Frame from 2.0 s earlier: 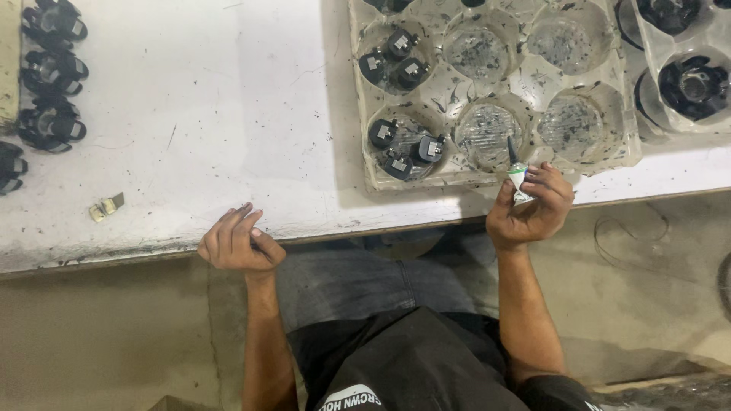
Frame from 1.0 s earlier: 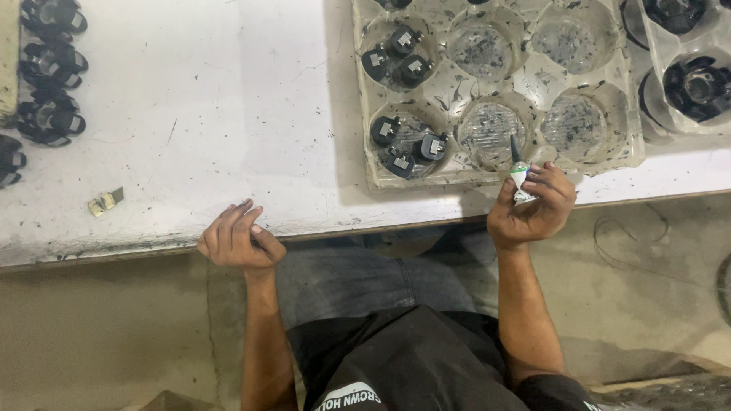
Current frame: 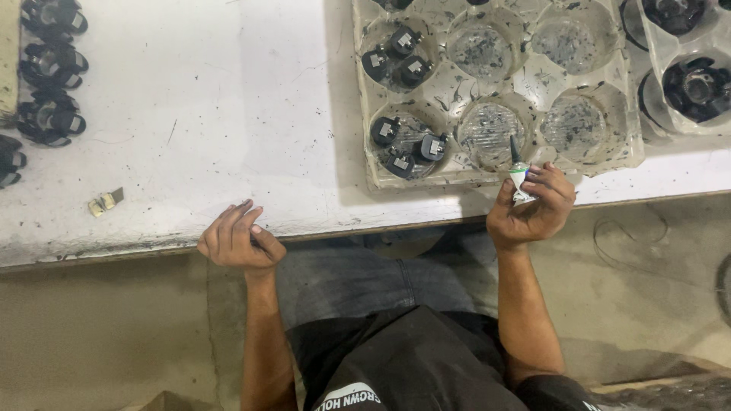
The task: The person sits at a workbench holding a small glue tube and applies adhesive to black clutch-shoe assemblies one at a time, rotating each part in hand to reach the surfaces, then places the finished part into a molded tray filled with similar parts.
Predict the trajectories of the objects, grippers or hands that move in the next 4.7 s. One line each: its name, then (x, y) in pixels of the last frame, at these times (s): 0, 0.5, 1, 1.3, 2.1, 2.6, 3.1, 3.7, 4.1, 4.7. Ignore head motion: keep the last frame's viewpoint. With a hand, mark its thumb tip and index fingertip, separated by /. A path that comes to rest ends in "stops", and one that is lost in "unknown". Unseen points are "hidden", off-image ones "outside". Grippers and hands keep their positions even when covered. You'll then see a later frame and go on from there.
white glue tube with black nozzle: (520, 176) (515, 151) (501, 162) (498, 149) (502, 199) (513, 208) (498, 244) (429, 332) (422, 347) (415, 336)
black round clutch-shoe assembly: hidden hidden hidden (84, 33) (84, 33) (100, 186) (128, 218) (344, 273) (356, 301) (352, 293)
left hand: (252, 221)/(260, 210) (250, 198)/(257, 188) (232, 202)/(241, 192) (228, 192)/(235, 180) (223, 247)/(232, 235) (97, 203)/(89, 205) (145, 240)/(121, 232) (284, 281)/(322, 240) (297, 306)/(338, 270) (293, 292)/(334, 260)
right hand: (511, 179)/(530, 187) (508, 153)/(526, 160) (493, 164)/(511, 170) (490, 151)/(507, 158) (495, 202)/(512, 209) (508, 209)/(530, 216) (500, 252)/(526, 251) (429, 341)/(463, 338) (422, 350)/(451, 364) (413, 342)/(441, 351)

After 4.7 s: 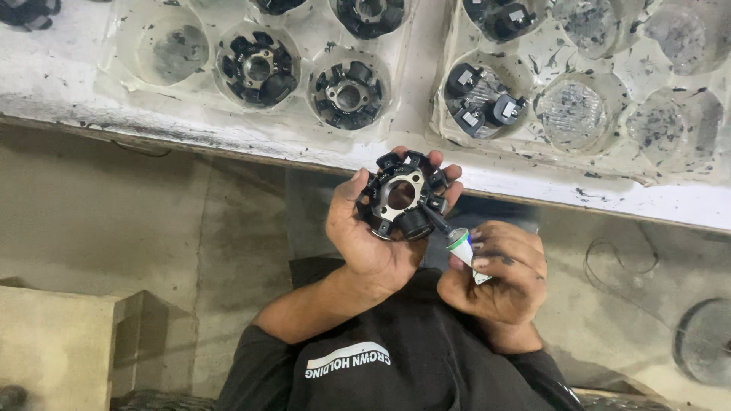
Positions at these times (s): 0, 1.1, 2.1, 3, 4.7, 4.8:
white glue tube with black nozzle: (461, 244) (481, 287) (473, 272) (473, 267) (527, 251) (524, 245)
black round clutch-shoe assembly: (402, 195) (424, 217) (421, 219) (412, 204) hidden (170, 92)
left hand: (356, 171)/(403, 150) (407, 229)/(441, 187) (424, 238)/(442, 188) (371, 186)/(411, 160) unknown
right hand: (455, 252)/(488, 258) (481, 294)/(520, 300) (473, 274)/(501, 284) (474, 273)/(505, 281) (529, 270)/(551, 265) (526, 267)/(549, 259)

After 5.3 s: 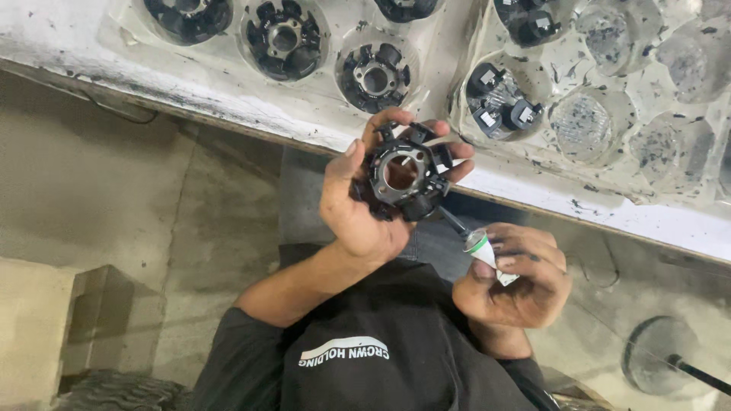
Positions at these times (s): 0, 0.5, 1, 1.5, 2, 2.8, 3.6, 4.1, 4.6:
white glue tube with black nozzle: (481, 247) (473, 241) (472, 243) (488, 255) (477, 272) (471, 267) (488, 269) (464, 256) (476, 234)
black round clutch-shoe assembly: (402, 171) (415, 182) (413, 182) (398, 166) (428, 201) (432, 203) hidden hidden hidden
black round clutch-shoe assembly: (283, 39) (283, 39) (283, 39) (283, 39) (283, 39) (283, 39) (283, 39) (283, 39) (295, 49)
left hand: (348, 142)/(404, 122) (368, 146)/(425, 142) (367, 146)/(423, 143) (334, 145)/(405, 124) (409, 227)/(450, 171) (411, 220)/(447, 172) unknown
right hand: (485, 251)/(513, 259) (477, 245)/(501, 257) (473, 244)/(497, 256) (474, 256)/(518, 267) (480, 267)/(510, 283) (472, 267)/(498, 279) (482, 274)/(520, 282) (462, 262)/(492, 267) (475, 238)/(502, 244)

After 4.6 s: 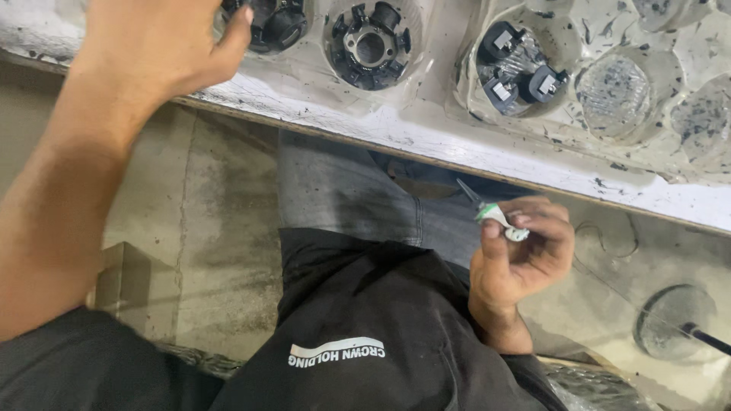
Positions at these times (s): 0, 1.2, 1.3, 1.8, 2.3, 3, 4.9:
white glue tube with black nozzle: (492, 216) (480, 243) (481, 255) (460, 250) (464, 254) (484, 249) (489, 233)
black round clutch-shoe assembly: (267, 16) (362, 169) (380, 190) (413, 203) (413, 196) (408, 193) (268, 32)
left hand: (236, 22)/(224, 8) (332, 180)/(363, 107) (353, 185)/(389, 137) (403, 222)/(434, 175) (404, 209)/(435, 167) (360, 172)/(410, 147) unknown
right hand: (491, 220)/(521, 226) (481, 248)/(512, 255) (479, 258)/(511, 267) (456, 256)/(487, 264) (462, 254)/(488, 266) (478, 251)/(520, 262) (488, 236)/(523, 239)

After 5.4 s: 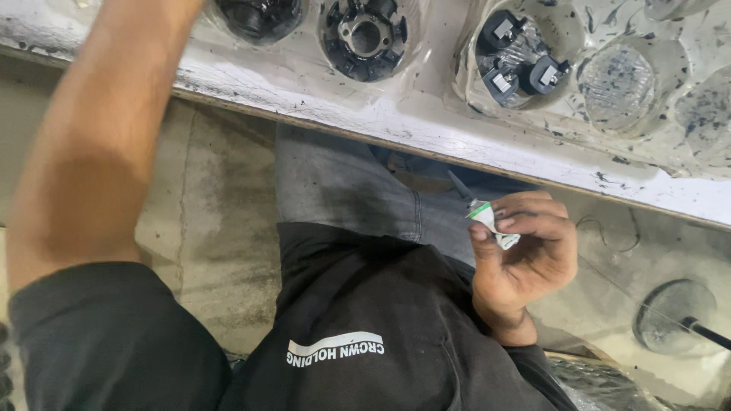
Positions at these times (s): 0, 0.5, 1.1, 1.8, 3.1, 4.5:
white glue tube with black nozzle: (483, 216) (517, 244) (480, 228) (473, 225) (461, 244) (468, 267)
black round clutch-shoe assembly: hidden hidden (390, 127) (413, 160) (412, 197) (391, 169)
right hand: (475, 221)/(508, 231) (499, 262)/(547, 267) (475, 228)/(508, 253) (467, 222)/(490, 251) (454, 253)/(491, 265) (452, 278)/(499, 292)

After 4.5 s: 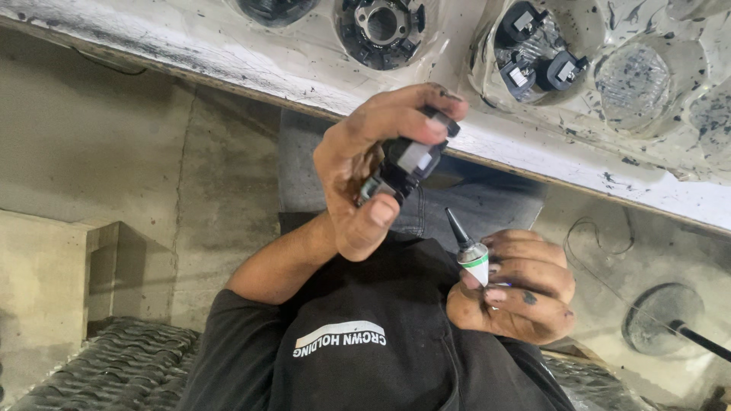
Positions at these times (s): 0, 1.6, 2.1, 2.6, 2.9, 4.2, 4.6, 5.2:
white glue tube with black nozzle: (475, 263) (540, 132) (523, 113) (509, 145) (505, 154) (510, 265) (519, 252) (513, 195)
right hand: (458, 274)/(506, 289) (534, 132)/(559, 148) (515, 112)/(525, 134) (500, 145)/(509, 170) (494, 156)/(506, 181) (503, 264)/(518, 269) (502, 257)/(507, 269) (505, 199)/(515, 220)

